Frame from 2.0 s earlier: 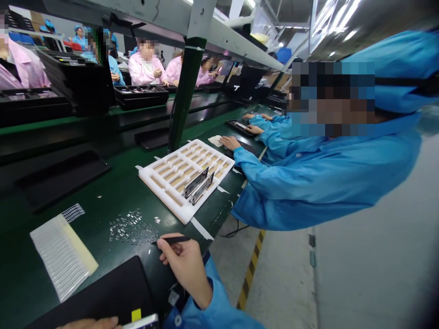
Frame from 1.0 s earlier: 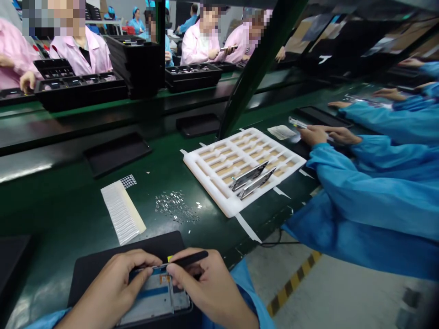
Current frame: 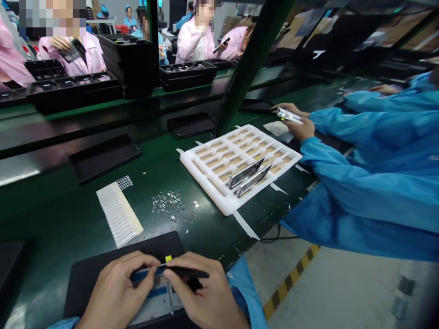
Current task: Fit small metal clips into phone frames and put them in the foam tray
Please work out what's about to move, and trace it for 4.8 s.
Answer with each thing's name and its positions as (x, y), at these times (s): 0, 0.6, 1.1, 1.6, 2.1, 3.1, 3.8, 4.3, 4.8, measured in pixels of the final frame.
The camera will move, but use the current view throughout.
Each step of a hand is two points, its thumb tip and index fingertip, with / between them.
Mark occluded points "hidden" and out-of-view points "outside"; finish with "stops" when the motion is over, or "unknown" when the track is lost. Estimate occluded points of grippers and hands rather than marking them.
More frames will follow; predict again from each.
black tweezers: (185, 271) (179, 282) (206, 263) (226, 268) hidden hidden (227, 237) (215, 242) (217, 234)
phone frame with blue strips: (151, 298) (149, 298) (158, 289) (158, 289) (160, 295) (154, 294) hidden hidden hidden
left hand: (154, 268)/(161, 268) (147, 269)/(150, 261) (124, 189)/(121, 187) (127, 195)/(123, 194) unknown
right hand: (167, 270)/(162, 272) (165, 275)/(156, 274) (192, 261)/(184, 261) (218, 259)/(200, 261) (181, 285)/(173, 294) (174, 266)/(169, 265) (237, 230)/(211, 238) (232, 234)/(203, 236) (234, 230)/(206, 226)

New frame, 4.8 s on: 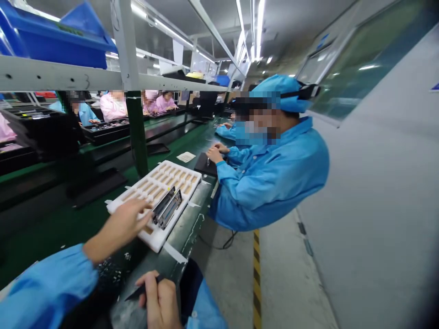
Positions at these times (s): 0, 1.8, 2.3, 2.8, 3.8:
black tweezers: (143, 289) (146, 279) outside outside outside
phone frame with blue strips: (170, 209) hidden outside outside outside
right hand: (152, 276)/(135, 285) (129, 286)/(134, 279) outside outside outside

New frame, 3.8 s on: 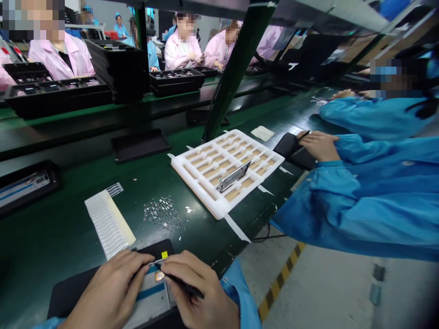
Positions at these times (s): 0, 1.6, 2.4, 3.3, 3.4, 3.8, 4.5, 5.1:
black tweezers: (181, 282) (186, 295) (170, 279) (226, 238) (226, 234) (214, 238) (218, 226) (216, 224)
phone frame with blue strips: (147, 294) (145, 295) (150, 294) (152, 291) (142, 248) (117, 145) (102, 155) (102, 155)
phone frame with blue strips: hidden hidden hidden hidden hidden hidden (263, 179) (278, 157)
left hand: (149, 266)/(157, 259) (145, 288)/(145, 283) (137, 297)/(149, 273) (153, 325)/(152, 275) unknown
right hand: (170, 278)/(156, 272) (167, 284)/(159, 290) (171, 262)/(164, 264) (218, 228)/(201, 231) (229, 223)/(206, 230) (225, 227)/(200, 232) (205, 218)/(198, 218) (203, 218)/(198, 218)

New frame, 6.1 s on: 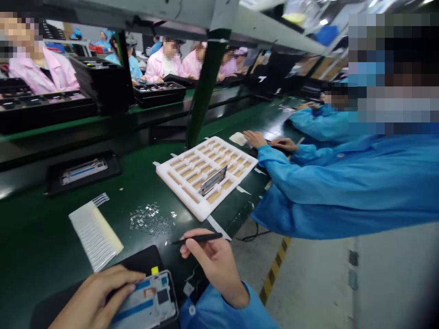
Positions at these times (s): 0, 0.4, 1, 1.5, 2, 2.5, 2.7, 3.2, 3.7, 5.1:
black tweezers: (199, 239) (167, 272) (168, 269) (172, 277) (169, 289) (169, 277) (190, 262) (200, 263) (182, 291) (183, 301)
phone frame with blue strips: (141, 303) (129, 315) (136, 307) (137, 309) stops
thin white adhesive strip: hidden hidden hidden hidden hidden hidden hidden (107, 222) (141, 276) (148, 281)
left hand: (135, 283)/(147, 279) (137, 283)/(150, 279) (142, 282)/(150, 280) (141, 280)/(147, 283) (138, 280)/(148, 272) (114, 234)/(115, 232) (100, 208)/(98, 205) (117, 222)/(114, 226) (144, 279)/(142, 285) (145, 288)/(137, 305)
right hand: (185, 240)/(182, 239) (156, 279)/(149, 281) (157, 273)/(152, 277) (160, 280)/(151, 278) (157, 287)/(146, 283) (160, 280)/(153, 279) (177, 262)/(170, 262) (188, 261)/(175, 266) (160, 277)/(154, 287) (166, 273)/(157, 277)

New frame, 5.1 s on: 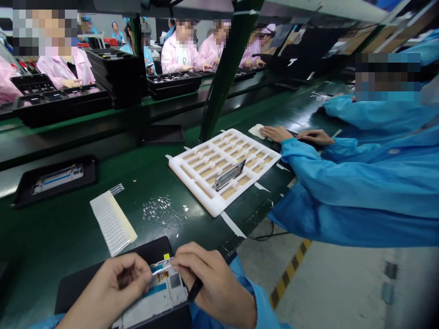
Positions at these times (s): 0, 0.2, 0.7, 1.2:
black tweezers: (195, 291) (193, 284) (176, 282) (168, 296)
left hand: (157, 273)/(149, 288) (152, 278)/(153, 282) (135, 294)/(145, 275) (145, 298)/(155, 269)
right hand: (178, 263)/(169, 265) (178, 261)/(170, 267) (178, 259)/(166, 263) (174, 274)/(164, 260)

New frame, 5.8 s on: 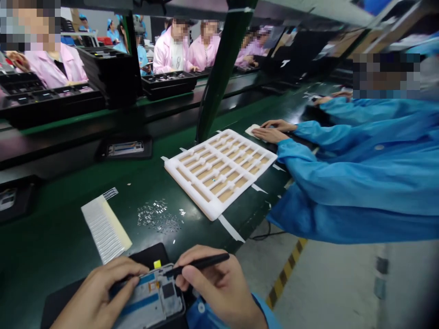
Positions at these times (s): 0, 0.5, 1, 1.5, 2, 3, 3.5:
black tweezers: (199, 264) (174, 267) (176, 270) (177, 278) (173, 282) (199, 257) (210, 263)
right hand: (182, 265)/(177, 266) (160, 271)/(154, 274) (162, 270)/(156, 278) (163, 277)/(153, 276) (162, 280)/(151, 280) (188, 255)/(180, 255) (199, 258)/(185, 272)

